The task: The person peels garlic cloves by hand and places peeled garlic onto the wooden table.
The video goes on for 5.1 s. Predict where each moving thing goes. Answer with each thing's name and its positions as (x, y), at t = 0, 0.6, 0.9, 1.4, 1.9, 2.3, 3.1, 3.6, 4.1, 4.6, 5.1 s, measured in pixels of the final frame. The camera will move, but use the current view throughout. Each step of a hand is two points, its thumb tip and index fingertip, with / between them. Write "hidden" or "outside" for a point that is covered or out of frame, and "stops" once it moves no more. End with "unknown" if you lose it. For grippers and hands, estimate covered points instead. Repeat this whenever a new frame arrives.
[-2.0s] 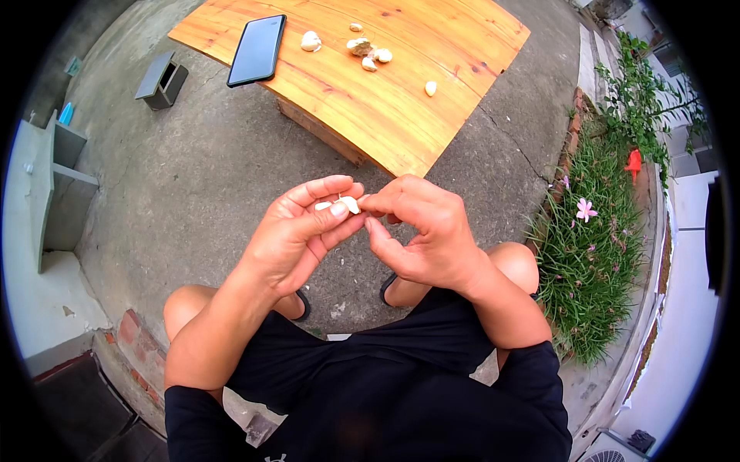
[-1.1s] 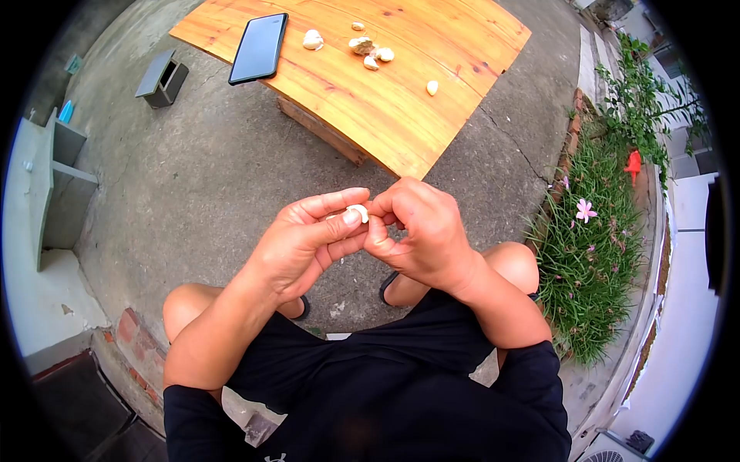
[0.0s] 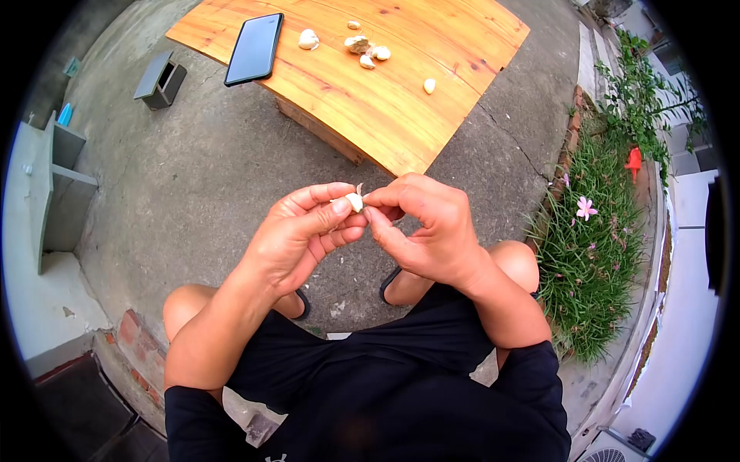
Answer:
white garlic clove: (355, 202) (360, 209) (359, 213) (357, 214) (347, 199) (355, 213) (358, 214) (365, 219) (355, 213) (358, 216) (363, 212)
left hand: (341, 201)/(352, 190) (346, 210)/(356, 198) (348, 213)/(357, 196) (354, 218)/(358, 197) (337, 199)/(345, 187) (346, 207)/(354, 198) (346, 208)/(353, 201) (352, 212)/(357, 204) (351, 215)/(357, 193) (348, 217)/(366, 186) (352, 209)/(362, 202)
right hand: (375, 217)/(375, 203) (374, 219)/(384, 215) (373, 221)/(383, 217) (384, 211)/(394, 206) (399, 213)/(408, 211) (372, 219)/(368, 208) (374, 222)/(374, 209) (375, 222)/(386, 215) (388, 213)/(391, 207) (385, 213)/(369, 204) (375, 211)/(373, 218)

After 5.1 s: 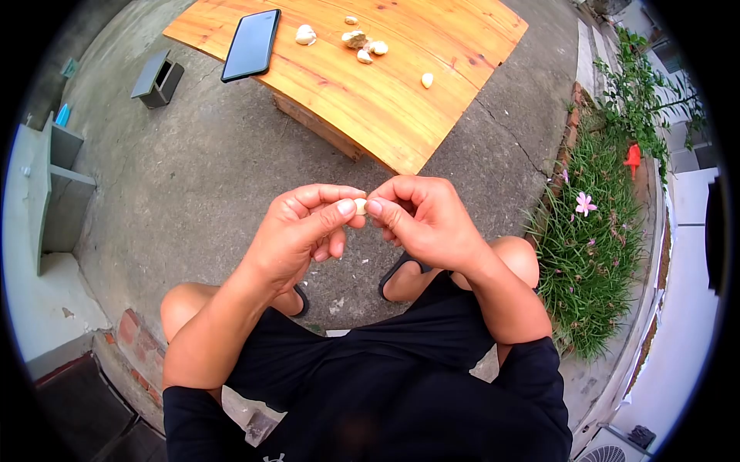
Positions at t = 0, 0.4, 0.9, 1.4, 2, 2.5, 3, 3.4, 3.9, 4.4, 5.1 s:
white garlic clove: (361, 207) (356, 203) (357, 209) (355, 225) (359, 211) (352, 210) (348, 204) (351, 203) (353, 203) stops
small garlic clove: hidden (313, 215) (314, 216) (317, 227) (313, 228) (309, 228) (313, 234) (307, 224) hidden hidden (310, 232)
left hand: (350, 203)/(360, 197) (348, 208)/(355, 193) (352, 208)/(356, 205) (350, 222)/(353, 228) (350, 219)/(361, 198) (352, 213)/(358, 202) (340, 195)/(355, 195) (350, 210)/(356, 194) (353, 199)/(346, 212) (349, 211)/(356, 195) (345, 216)/(352, 198)
right hand: (373, 205)/(371, 212) (379, 195)/(368, 197) (370, 216)/(373, 221) (381, 231)/(376, 232) (366, 213)/(374, 231) (365, 207)/(368, 230) (361, 207)/(362, 222) (362, 210)/(363, 216) (360, 221)/(356, 220) (362, 215)/(360, 212) (368, 211)/(363, 207)

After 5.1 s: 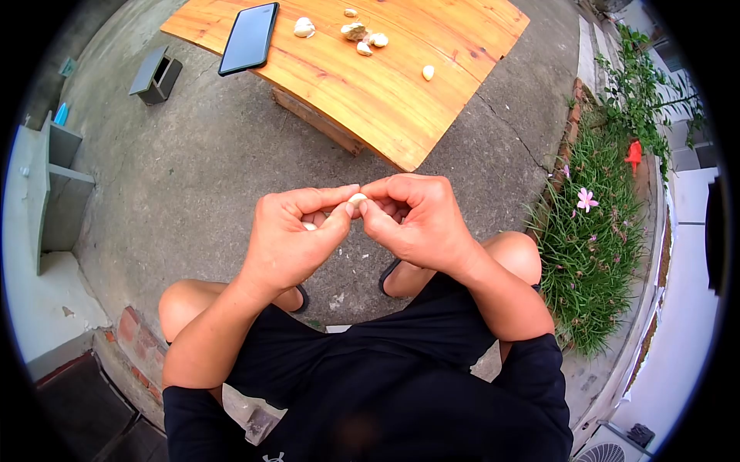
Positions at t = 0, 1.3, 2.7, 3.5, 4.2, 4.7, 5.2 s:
white garlic clove: (357, 199) (349, 194) (356, 194) (352, 188) (352, 183) (357, 189) (360, 194)
left hand: (345, 211)/(352, 192) (340, 187)/(356, 187) (343, 201)/(352, 181) (344, 191)/(347, 186) (344, 185)/(350, 179) (346, 192)/(352, 182) (351, 199)/(358, 185)
right hand: (368, 205)/(363, 201) (360, 205)/(356, 205) (365, 200)/(355, 192) (367, 202)/(366, 184) (376, 193)/(380, 185) (375, 193)/(370, 184) (373, 199)/(382, 197)

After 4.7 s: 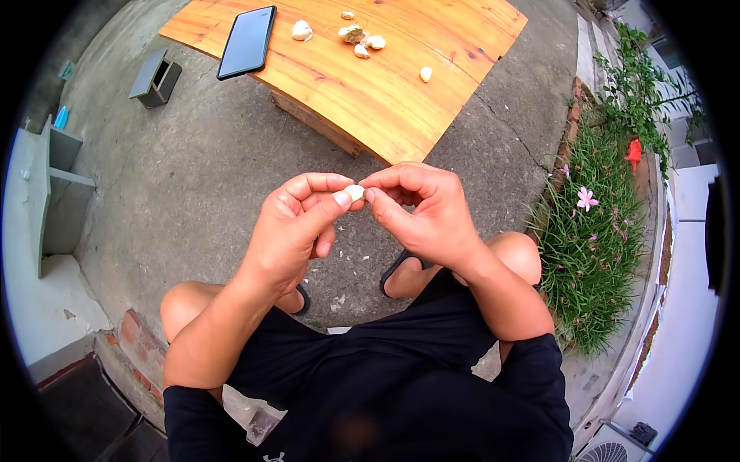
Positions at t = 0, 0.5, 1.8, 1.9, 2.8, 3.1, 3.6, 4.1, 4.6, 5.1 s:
white garlic clove: (355, 192) (358, 196) (419, 115) (427, 94) (426, 86) stops
small garlic clove: hidden hidden (314, 219) (319, 207) (354, 223) (353, 207) (353, 206) (356, 217) (356, 204) (342, 188)
left hand: (345, 194)/(351, 185) (349, 201)/(357, 188) (326, 190)/(333, 174) (328, 201)/(334, 176) (362, 231)/(365, 186) (344, 203)/(342, 197) (343, 199)/(345, 194) (345, 208)/(349, 207) (342, 202)/(360, 195) (329, 182)/(344, 186)
right hand: (373, 196)/(368, 186) (371, 202)/(380, 200) (433, 122)/(429, 112) (440, 101)/(441, 95) (367, 217)/(361, 210) (370, 212)/(359, 204) (369, 214)/(363, 205) (360, 219)/(365, 217) (362, 211)/(365, 207) (381, 206)/(383, 205)

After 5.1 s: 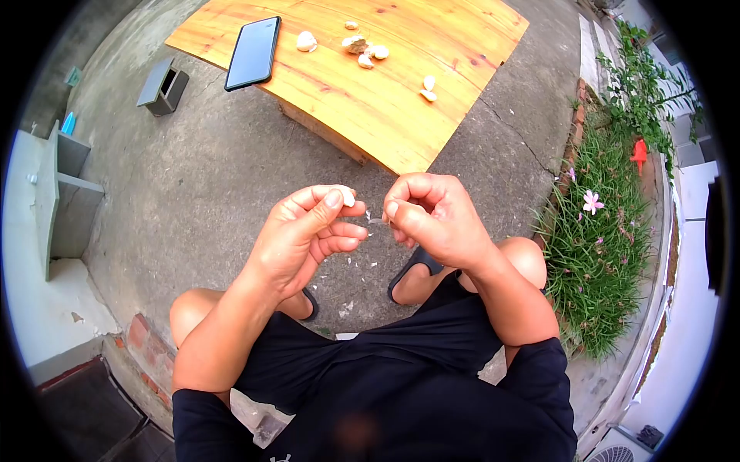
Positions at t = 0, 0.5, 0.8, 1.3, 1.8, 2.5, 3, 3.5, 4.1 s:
small garlic clove: (348, 198) (352, 209) (357, 218) (362, 224) (363, 224) (363, 228) (361, 218) stops
left hand: (336, 192)/(350, 195) (356, 215)/(354, 206) (361, 226)/(359, 215) (363, 234)/(363, 221) (365, 233)/(366, 223) (361, 234)/(367, 221) (359, 227)/(363, 210) (356, 230)/(365, 215) (359, 224)/(363, 213)
right hand: (385, 215)/(387, 214) (371, 214)/(364, 204) (369, 219)/(367, 212) (370, 224)/(376, 223) (370, 226)/(375, 225) (377, 229)/(380, 229) (375, 220)/(375, 219) (376, 227)/(378, 222) (374, 221)/(378, 219)

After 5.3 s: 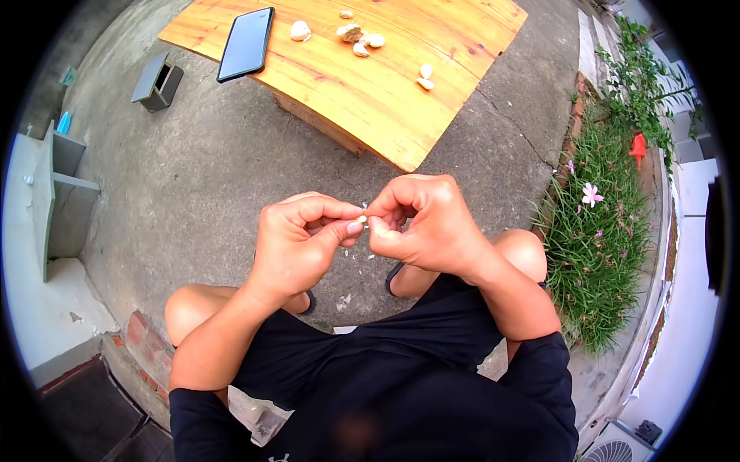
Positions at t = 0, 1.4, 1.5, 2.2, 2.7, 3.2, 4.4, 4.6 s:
small garlic clove: (362, 219) (354, 201) (356, 204) (357, 207) (357, 207) (356, 206) (352, 198) (353, 200)
left hand: (354, 223)/(358, 214) (347, 204)/(352, 191) (349, 210)/(353, 198) (352, 212)/(355, 200) (351, 211)/(352, 197) (348, 210)/(353, 192) (340, 198)/(343, 186) (343, 203)/(348, 191)
right hand: (372, 224)/(379, 221) (378, 202)/(372, 198) (371, 204)/(369, 201) (366, 207)/(362, 209) (371, 205)/(365, 207) (369, 202)/(363, 203) (380, 203)/(381, 199) (370, 200)/(364, 197)

